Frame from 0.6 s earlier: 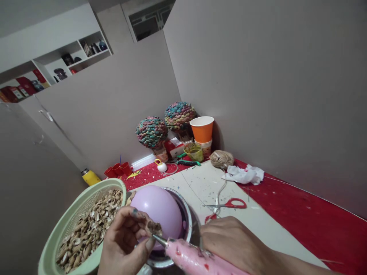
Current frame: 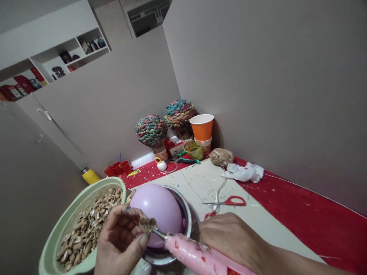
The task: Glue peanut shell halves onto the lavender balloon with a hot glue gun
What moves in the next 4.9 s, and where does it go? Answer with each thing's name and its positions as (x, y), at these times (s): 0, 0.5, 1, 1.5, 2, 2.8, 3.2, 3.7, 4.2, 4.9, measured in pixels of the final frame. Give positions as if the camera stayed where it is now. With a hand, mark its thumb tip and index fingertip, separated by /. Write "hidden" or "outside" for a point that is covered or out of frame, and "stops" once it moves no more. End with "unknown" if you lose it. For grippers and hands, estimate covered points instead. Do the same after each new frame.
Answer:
pink hot glue gun: (209, 260) (208, 260) (214, 261) (213, 262) (213, 264) (220, 255) (215, 193) (214, 203) (217, 199) (217, 199)
lavender balloon: (158, 211) (158, 211) (158, 211) (158, 211) (158, 211) (158, 211) (158, 211) (158, 211) (163, 222) (160, 212)
peanut shell half: (148, 224) (147, 224) (143, 224) (146, 223) (148, 223) (141, 226) (80, 224) (40, 224) (58, 213) (102, 209)
left hand: (149, 229)/(132, 215) (144, 231)/(131, 217) (142, 228)/(128, 216) (146, 228)/(131, 213) (146, 229)/(131, 218) (141, 228)/(127, 212) (80, 230)/(70, 208) (45, 229)/(27, 217) (55, 220)/(45, 208) (102, 213)/(93, 207)
right hand: (203, 265)/(217, 264) (199, 269)/(215, 265) (186, 272)/(200, 258) (190, 274)/(206, 261) outside/(209, 264) (190, 257)/(210, 248) (218, 194)/(224, 194) (210, 198)/(202, 182) (154, 233)/(132, 188) (157, 225)/(146, 170)

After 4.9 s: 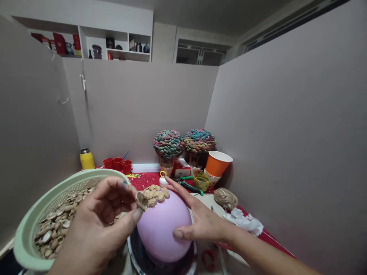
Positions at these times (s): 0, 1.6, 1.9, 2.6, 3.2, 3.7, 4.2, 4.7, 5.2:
lavender balloon: (164, 225) (169, 228) (166, 232) (171, 238) (170, 245) (168, 245) (169, 239) stops
peanut shell half: (142, 201) (167, 217) (168, 218) (171, 222) (169, 227) (168, 224) (172, 224) (174, 223) (174, 220)
left hand: (143, 205)/(134, 195) (155, 228)/(173, 223) unknown
right hand: (175, 240)/(167, 178) (175, 253)/(169, 185) (175, 257)/(171, 187) (190, 252)/(180, 199) (177, 231)/(168, 229) (177, 229)/(169, 229) (184, 240)/(180, 195) (177, 229)/(170, 193) (185, 228)/(180, 198)

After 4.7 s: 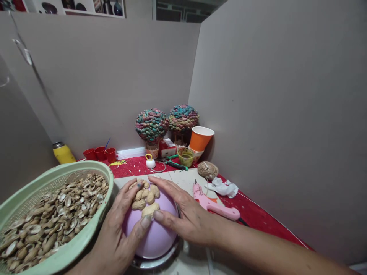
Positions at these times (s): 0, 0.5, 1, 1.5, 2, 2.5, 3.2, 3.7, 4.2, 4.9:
lavender balloon: (151, 222) (151, 220) (150, 226) (148, 228) (147, 229) (150, 226) (151, 225) (149, 218) (147, 215) (150, 219)
peanut shell half: (150, 210) (149, 208) (145, 214) (143, 215) (143, 213) (148, 214) (149, 214) (146, 204) (146, 202) (148, 204)
left hand: (142, 216)/(140, 185) (136, 206)/(139, 183) (138, 202)/(145, 184) (140, 202)/(146, 185) (140, 202)/(147, 185) (138, 206)/(143, 186) (146, 215)/(141, 186) (140, 203)/(135, 180) stops
right hand: (154, 215)/(148, 179) (161, 213)/(155, 183) (152, 217)/(145, 217) (150, 218)/(145, 220) (150, 218)/(147, 222) (168, 215)/(158, 210) (162, 217)/(156, 216) (158, 221)/(156, 172) (153, 229)/(150, 174) (150, 208)/(145, 177)

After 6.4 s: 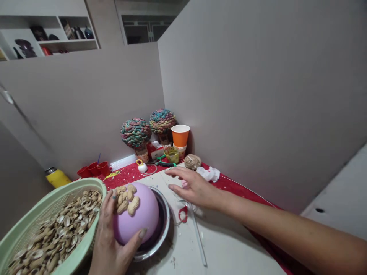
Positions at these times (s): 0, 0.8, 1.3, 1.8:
pink hot glue gun: (185, 186) (188, 195) (182, 181) hidden
lavender balloon: (136, 214) (138, 224) (141, 220) (139, 220)
left hand: (136, 221)/(113, 194) (135, 238)/(107, 210) (138, 243)/(113, 216) (141, 242)/(109, 216)
right hand: (171, 187)/(164, 176) (195, 191)/(190, 183) (175, 184)/(170, 188) unknown

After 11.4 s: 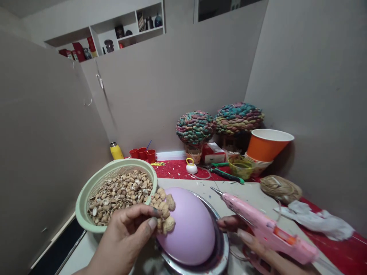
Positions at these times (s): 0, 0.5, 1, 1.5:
peanut shell half: (158, 221) (161, 222) (163, 217) (164, 215)
left hand: (161, 217)/(161, 217) (160, 223)/(167, 230) (159, 219)/(168, 215) (159, 217)/(166, 209)

